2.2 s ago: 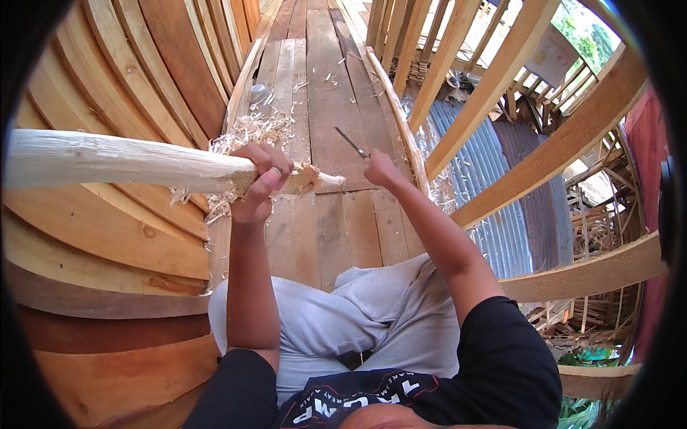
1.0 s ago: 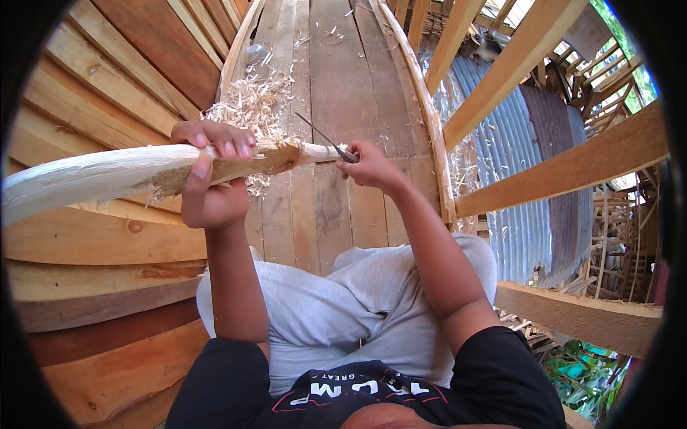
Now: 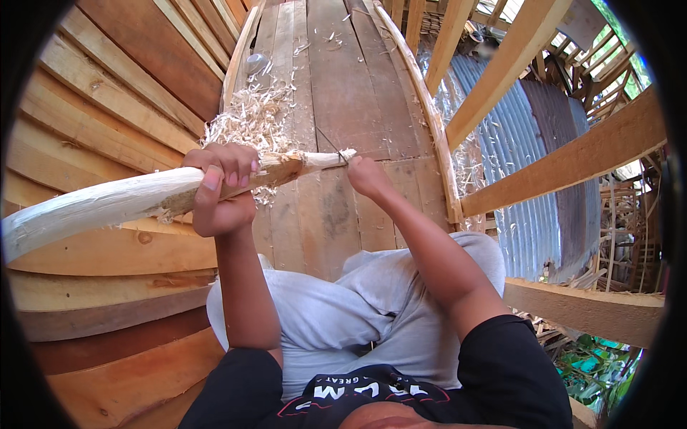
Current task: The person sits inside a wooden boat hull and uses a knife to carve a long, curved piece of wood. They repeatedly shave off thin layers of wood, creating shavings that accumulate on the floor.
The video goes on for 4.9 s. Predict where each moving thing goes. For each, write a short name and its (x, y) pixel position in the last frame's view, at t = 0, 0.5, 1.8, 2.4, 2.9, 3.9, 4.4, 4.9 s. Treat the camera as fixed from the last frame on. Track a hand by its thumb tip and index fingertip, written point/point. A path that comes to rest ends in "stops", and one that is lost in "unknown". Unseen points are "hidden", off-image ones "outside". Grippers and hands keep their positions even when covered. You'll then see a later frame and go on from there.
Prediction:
long pale wooden stick: (172, 190) (172, 201) (171, 201) (173, 196) (170, 197) (174, 197) (182, 206) (180, 204)
carving knife: (335, 149) (302, 156) (331, 160) (344, 159) (350, 159) (350, 148) (350, 153) (369, 151)
left hand: (211, 182)/(213, 180) (211, 191)/(214, 191) (215, 194)/(215, 192) (208, 198)/(210, 194) (207, 197)/(211, 194) (216, 199)/(214, 196) (228, 212)/(222, 207) (220, 213)/(216, 207)
right hand: (351, 156)/(353, 172) (339, 154)/(341, 173) (344, 158)/(347, 172) (349, 152)/(351, 170) (370, 155)/(371, 171) (373, 146)/(378, 164) (366, 152)/(370, 169) (378, 145)/(385, 162)

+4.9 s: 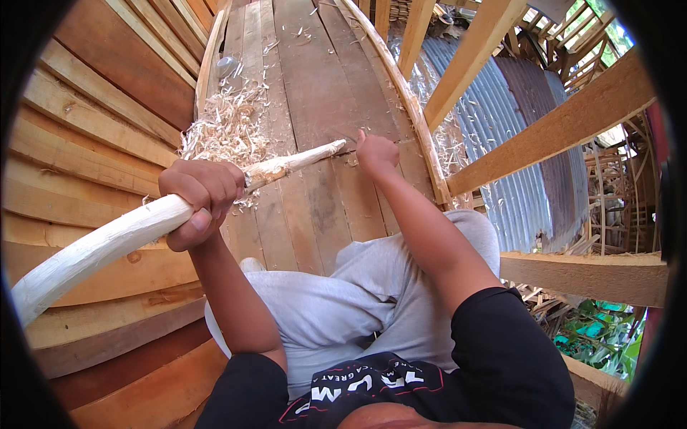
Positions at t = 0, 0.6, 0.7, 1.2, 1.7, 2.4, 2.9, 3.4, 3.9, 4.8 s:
long pale wooden stick: (163, 214) (163, 211) (160, 213) (128, 225) (108, 252) (94, 232) (103, 169) (127, 174) (121, 192) (135, 194)
carving knife: (350, 139) (334, 138) (324, 137) (325, 148) (370, 132) (282, 105) (312, 128) (304, 150) (285, 146) (273, 152)
left hand: (205, 219)/(200, 213) (200, 216)/(197, 211) (197, 215)/(194, 212) (159, 228)/(162, 223) (137, 252)/(140, 246) (120, 217)/(119, 198) (168, 157)/(147, 127) (196, 135)/(168, 133) (165, 168)/(167, 159) (181, 157)/(181, 161)
right hand: (358, 133)/(368, 149) (342, 142)/(346, 157) (334, 141)/(341, 158) (327, 147)/(347, 161) (373, 108)/(371, 128) (295, 122)/(300, 119) (330, 145)/(330, 145) (319, 169)/(323, 172) (304, 164)/(308, 165) (306, 154)/(311, 171)

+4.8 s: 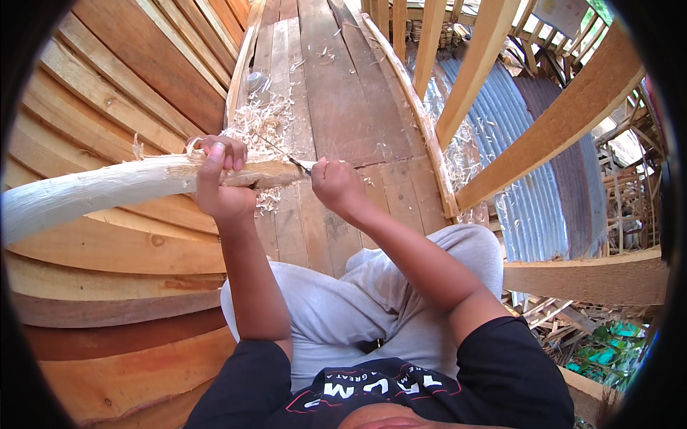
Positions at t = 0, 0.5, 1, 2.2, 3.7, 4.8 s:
long pale wooden stick: (172, 175) (173, 179) (165, 189) (169, 185) (167, 193) (153, 191)
carving knife: (293, 160) (299, 162) (294, 169) (330, 166) (298, 170) (291, 175)
left hand: (214, 150)/(213, 153) (216, 154)/(211, 153) (202, 165)/(201, 165) (209, 167)/(207, 169) (192, 162)/(191, 166) (173, 166)/(174, 170)
right hand: (323, 163)/(327, 179) (325, 160)/(329, 180) (319, 166)/(325, 186) (338, 168)/(344, 179) (326, 166)/(332, 183) (315, 171)/(323, 189)

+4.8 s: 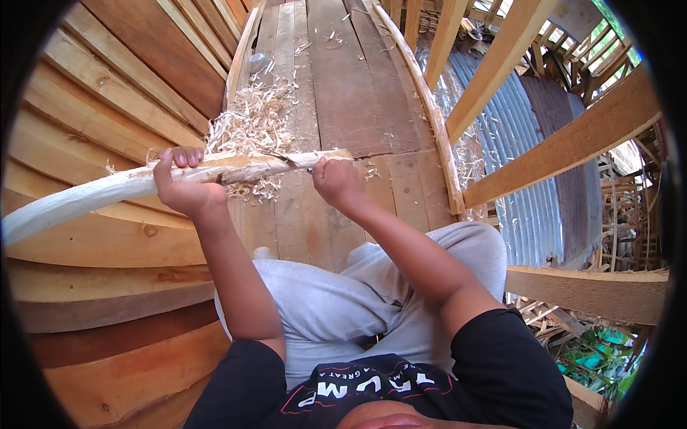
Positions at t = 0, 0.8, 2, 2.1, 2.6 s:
long pale wooden stick: (145, 180) (159, 170) (194, 184) (186, 181) (194, 188)
carving knife: (294, 163) (316, 149) (307, 148) (320, 147) (310, 146)
left hand: (168, 152)/(169, 156) (199, 151)/(192, 155) (234, 162)/(224, 165) (228, 161)/(218, 164) (237, 170)/(224, 170)
right hand: (320, 160)/(326, 180) (331, 157)/(337, 184) (333, 145)/(333, 165) (340, 144)/(340, 162) (340, 145)/(341, 161)

